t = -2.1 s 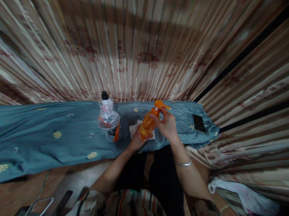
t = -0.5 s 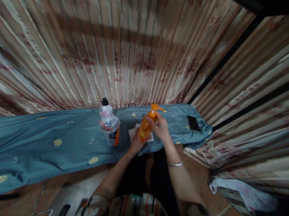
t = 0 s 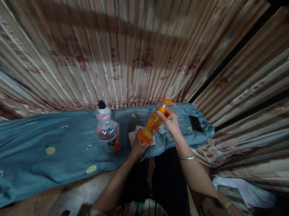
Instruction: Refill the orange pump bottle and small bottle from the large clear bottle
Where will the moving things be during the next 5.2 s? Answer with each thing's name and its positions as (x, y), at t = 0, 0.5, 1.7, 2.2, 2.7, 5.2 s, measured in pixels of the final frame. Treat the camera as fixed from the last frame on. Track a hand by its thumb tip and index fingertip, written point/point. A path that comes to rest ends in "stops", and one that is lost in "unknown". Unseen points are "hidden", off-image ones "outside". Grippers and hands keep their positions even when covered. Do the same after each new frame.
orange pump bottle: (153, 124) hidden (163, 106) stops
small clear bottle with pink label: (103, 113) (103, 113) (103, 113) (103, 113) (113, 113) (146, 134)
black bottle cap: (102, 104) (102, 104) (102, 104) (102, 104) (112, 102) (150, 125)
left hand: (150, 143)/(141, 129) (147, 143)/(143, 131) (147, 149)/(148, 140) (119, 171)/(118, 160) (121, 169)/(121, 157) (149, 141)/(141, 130)

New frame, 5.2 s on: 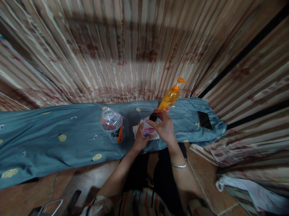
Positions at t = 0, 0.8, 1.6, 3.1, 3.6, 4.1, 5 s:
black bottle cap: (153, 117) (153, 117) (154, 117) (172, 124) stops
large clear bottle with silver and orange label: (113, 126) (113, 126) (113, 126) (114, 125) (117, 124) (184, 141) (179, 134)
right hand: (147, 119)/(153, 112) (147, 120)/(153, 112) (148, 118)/(154, 112) (107, 139)/(124, 120) (108, 138)/(117, 128) (168, 160)/(172, 153) (182, 150)/(190, 127)

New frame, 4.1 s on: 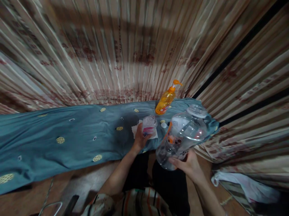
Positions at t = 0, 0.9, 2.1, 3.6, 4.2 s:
large clear bottle with silver and orange label: (181, 137) (176, 132) (166, 162) (184, 149) (191, 154)
left hand: (152, 134)/(144, 123) (152, 134)/(143, 123) (169, 173)/(165, 148) (153, 134)/(145, 124) (152, 135)/(146, 125)
right hand: (167, 155)/(170, 150) (179, 147)/(186, 126) unknown

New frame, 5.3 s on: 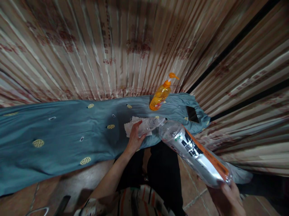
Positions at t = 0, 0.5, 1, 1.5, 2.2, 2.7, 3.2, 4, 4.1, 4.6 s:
right hand: (217, 178)/(213, 160) (214, 177)/(218, 158) (211, 177)/(216, 156) (212, 178)/(220, 156) (213, 180)/(225, 156) (210, 180)/(227, 156) (208, 180)/(228, 156) (207, 180)/(229, 157) (207, 180)/(229, 158) (210, 181)/(230, 157)

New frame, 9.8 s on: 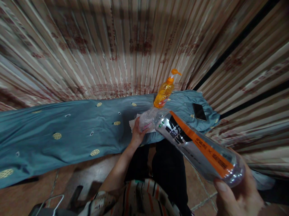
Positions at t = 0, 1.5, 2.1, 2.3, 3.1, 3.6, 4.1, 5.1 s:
right hand: (209, 174)/(232, 152) (205, 173)/(233, 153) (204, 174)/(232, 153) (204, 174)/(234, 153) (201, 179)/(234, 156) stops

